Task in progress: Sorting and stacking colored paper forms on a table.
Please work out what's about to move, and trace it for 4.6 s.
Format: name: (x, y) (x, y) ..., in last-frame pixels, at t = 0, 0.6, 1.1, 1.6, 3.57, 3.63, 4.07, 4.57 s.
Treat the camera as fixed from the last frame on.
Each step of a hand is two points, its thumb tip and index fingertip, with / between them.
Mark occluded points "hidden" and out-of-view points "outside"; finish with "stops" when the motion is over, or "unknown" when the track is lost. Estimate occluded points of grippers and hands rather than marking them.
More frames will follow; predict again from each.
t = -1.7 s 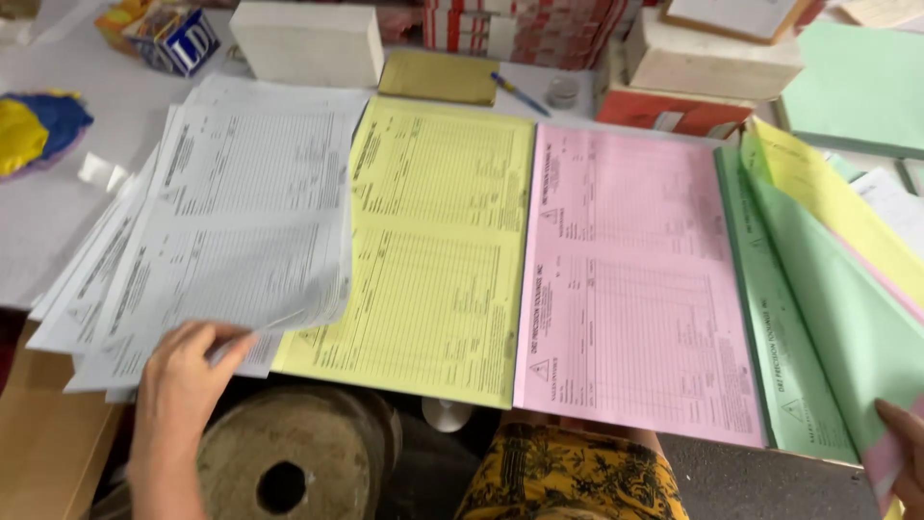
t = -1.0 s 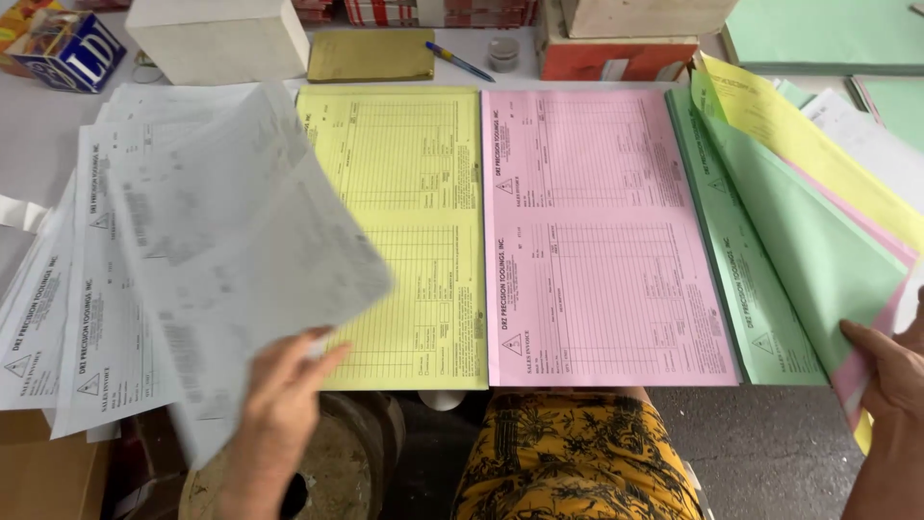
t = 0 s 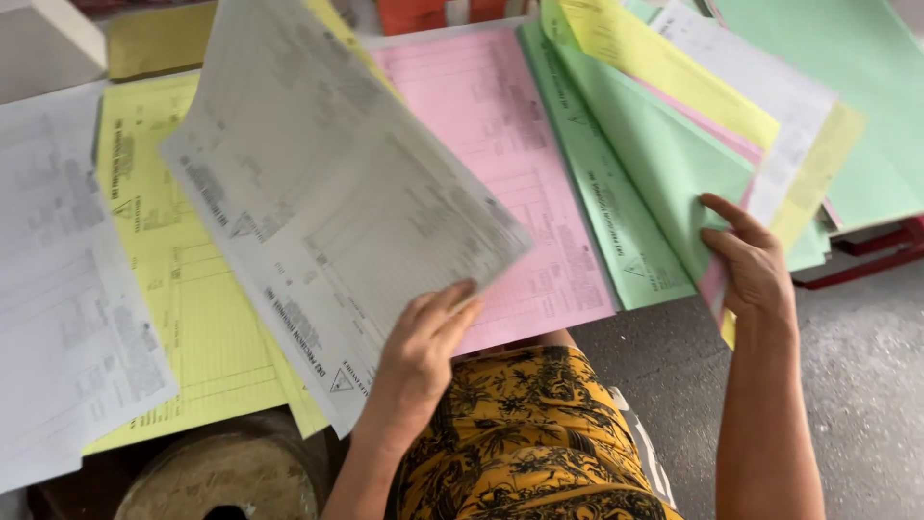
bundle of multicolored paper forms: (700, 130) (734, 124) (777, 95) (809, 23) hidden hidden hidden (656, 105)
white invoice sheet: (339, 209) (406, 192) (418, 203) (569, 170) hidden hidden hidden hidden
yellow invoice sheet: (296, 383) (411, 275) (419, 267) (492, 323) hidden hidden hidden hidden
pink invoice sheet: (505, 173) (487, 233) (480, 278) hidden hidden hidden hidden hidden
white invoice sheet: (58, 289) hidden hidden hidden outside outside (73, 312) (107, 286)
left hand: (461, 320)/(473, 307) (461, 315)/(454, 318) (467, 312)/(453, 311) (688, 276)/(691, 263) outside outside (247, 418)/(242, 400) (237, 417)/(235, 392)
right hand: (705, 232)/(709, 200) (762, 210)/(751, 179) (871, 105)/(838, 68) outside/(918, 179) unknown

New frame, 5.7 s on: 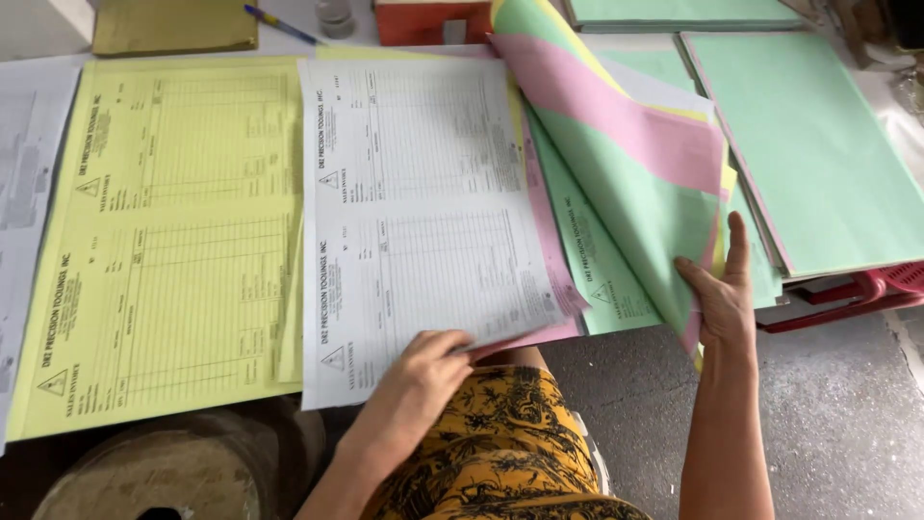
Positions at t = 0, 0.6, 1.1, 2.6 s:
bundle of multicolored paper forms: (635, 166) (746, 111) (629, 175) hidden
white invoice sheet: (419, 224) (396, 197) (504, 302) hidden
yellow invoice sheet: (292, 311) (381, 254) (479, 309) hidden
pink invoice sheet: (556, 274) (462, 280) hidden hidden
left hand: (471, 373)/(473, 363) (413, 322)/(395, 328) (671, 296)/(698, 269) outside
right hand: (680, 258)/(731, 210) (845, 153)/(833, 115) (782, 318)/(790, 238) unknown

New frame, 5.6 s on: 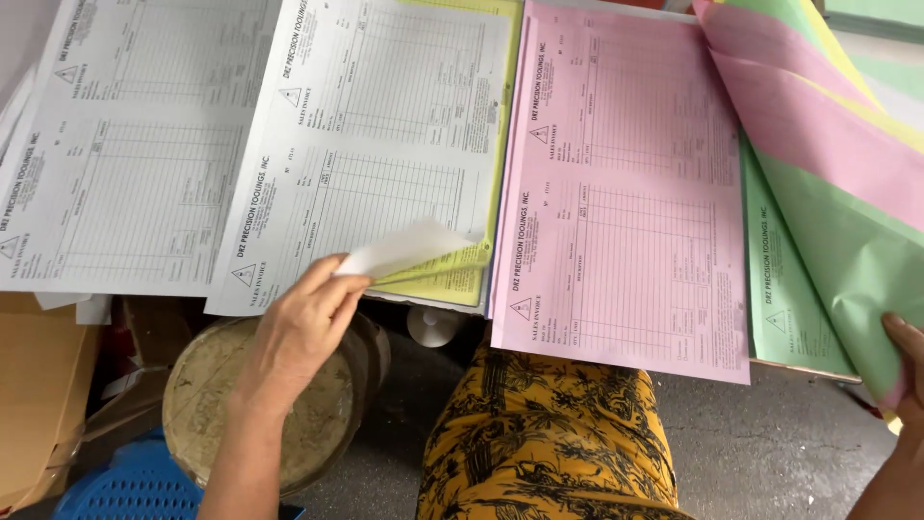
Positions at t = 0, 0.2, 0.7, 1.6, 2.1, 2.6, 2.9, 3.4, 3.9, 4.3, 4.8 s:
bundle of multicolored paper forms: (837, 181) (835, 185) (837, 196) outside outside (823, 173) (823, 178) (816, 99) (909, 77) (636, 191) (793, 37)
white invoice sheet: (368, 152) (378, 156) (326, 111) (604, 192) (765, 214) (720, 313) (708, 299) hidden hidden hidden hidden
yellow invoice sheet: (462, 267) (462, 267) (383, 167) (667, 299) (641, 128) hidden hidden hidden hidden hidden hidden
pink invoice sheet: (628, 188) (628, 188) (628, 188) (726, 263) outside hidden hidden hidden hidden hidden hidden
left hand: (360, 300)/(364, 287) (359, 296)/(352, 288) (316, 256)/(313, 244) (611, 337)/(603, 328) (815, 365)/(845, 349) (861, 371)/(830, 376) (841, 359)/(814, 350) outside (445, 26)/(490, 45) (483, 91)/(495, 93) (518, 17)/outside
right hand: (890, 324)/(877, 321) (886, 326)/(877, 326) (886, 330)/(891, 323) outside outside (922, 352)/(891, 322) outside/(911, 282) outside outside (809, 208)/(825, 185) outside

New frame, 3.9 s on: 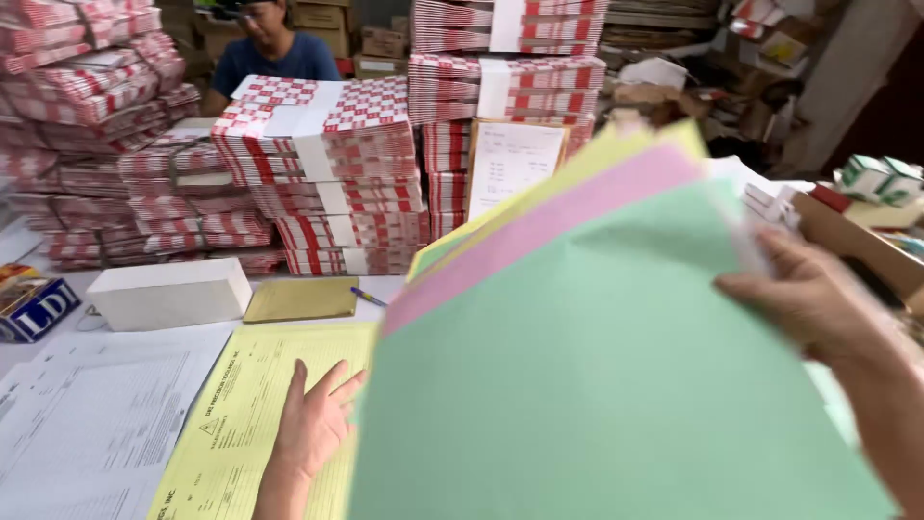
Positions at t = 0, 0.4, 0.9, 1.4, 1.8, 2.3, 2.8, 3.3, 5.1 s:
bundle of multicolored paper forms: (592, 347) (496, 441) (497, 351) (495, 328) (478, 320) (457, 383) (460, 369) (440, 391) hidden
left hand: (302, 363)/(348, 359) (352, 388)/(368, 383) (323, 375)/(307, 346) (310, 386)/(262, 344) (301, 375)/(240, 327) (301, 443)/(207, 371) (281, 423)/(244, 385) (266, 463)/(194, 416) (431, 507)/(437, 493)
right hand: (718, 285)/(720, 239) (624, 425)/(633, 400) (669, 377)/(683, 358) (668, 356)/(696, 329) (650, 344)/(674, 308) (625, 382)/(639, 329) (619, 383)/(632, 363) (615, 415)/(626, 385) unknown

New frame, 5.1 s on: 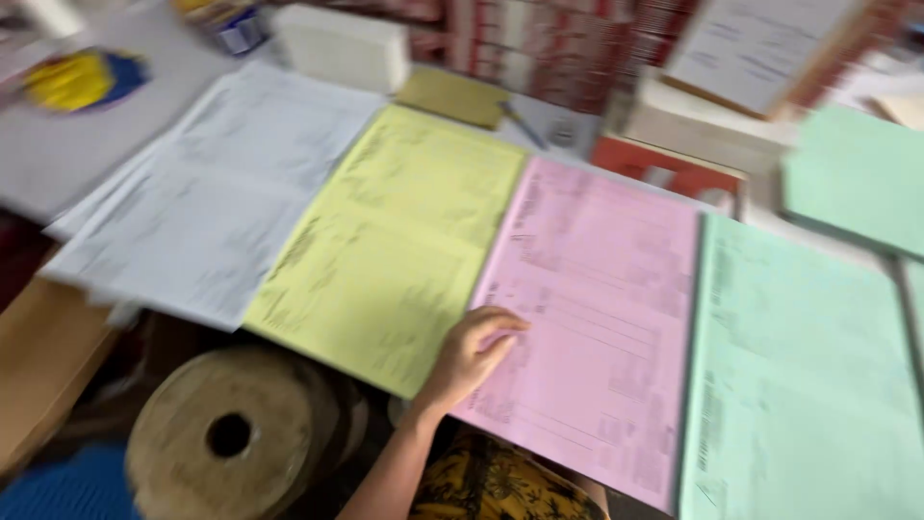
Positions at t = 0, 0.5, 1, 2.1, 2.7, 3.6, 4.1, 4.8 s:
white invoice sheet: (224, 195) (224, 195) (224, 195) (266, 195) (324, 233) (431, 200) (592, 167) (627, 318)
yellow invoice sheet: (390, 246) (390, 246) (390, 246) (390, 246) (390, 246) (334, 268) (463, 151) (541, 418)
white invoice sheet: hidden hidden hidden hidden (155, 222) (210, 174) (332, 215) (340, 226)
yellow invoice sheet: hidden hidden hidden hidden hidden (283, 296) (283, 296) (411, 301)
left hand: (514, 338)/(523, 330) (313, 268)/(325, 244) (122, 280)/(127, 270) (234, 300)/(232, 280) (144, 242)/(139, 244) (188, 242)/(194, 213) (328, 361)/(335, 337) (322, 335)/(312, 329)

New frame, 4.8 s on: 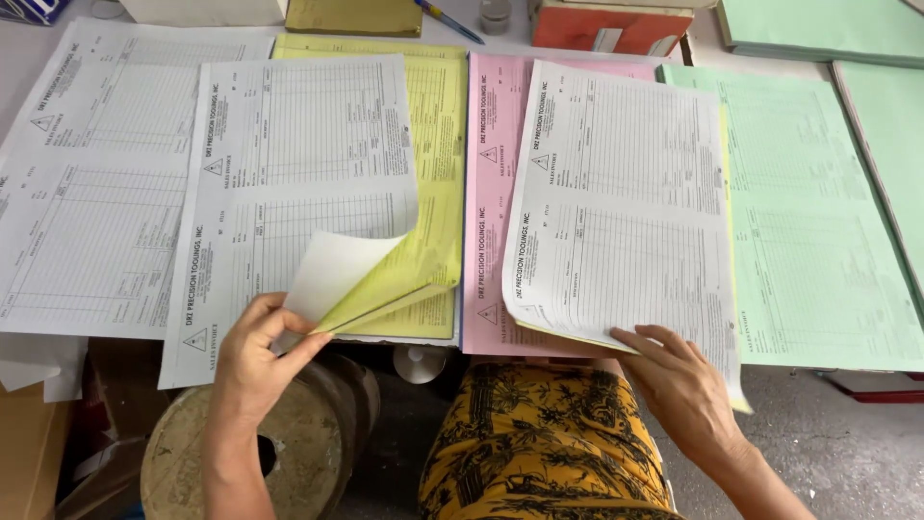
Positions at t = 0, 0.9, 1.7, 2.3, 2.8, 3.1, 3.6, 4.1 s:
white invoice sheet: (628, 209) (617, 148) (821, 204) (798, 202) (794, 220) (791, 232) hidden hidden
yellow invoice sheet: (577, 335) (655, 243) hidden hidden hidden hidden hidden hidden
white invoice sheet: (296, 209) (292, 142) (532, 213) (552, 123) (689, 218) (620, 213) hidden hidden
yellow invoice sheet: (411, 267) (374, 152) (658, 120) (713, 55) (614, 333) (578, 301) hidden hidden
pink invoice sheet: (491, 202) (568, 274) (693, 283) (792, 291) outside hidden hidden hidden
pink invoice sheet: hidden (511, 311) (661, 287) (622, 178) (832, 121) hidden hidden hidden
bundle of multicolored paper forms: hidden hidden hidden hidden hidden hidden (908, 111) outside
left hand: (327, 338)/(313, 335) (370, 256)/(371, 217) (569, 353)/(569, 340) (598, 275)/(614, 248) (743, 360)/(754, 336) (715, 357)/(703, 357) (741, 268)/(693, 188) (635, 123)/(605, 64)
right hand: (620, 376)/(616, 358) (649, 318)/(642, 333) (814, 376)/(839, 377) (812, 362)/(803, 361) (874, 323)/(840, 314) (740, 388)/(741, 333) outside outside

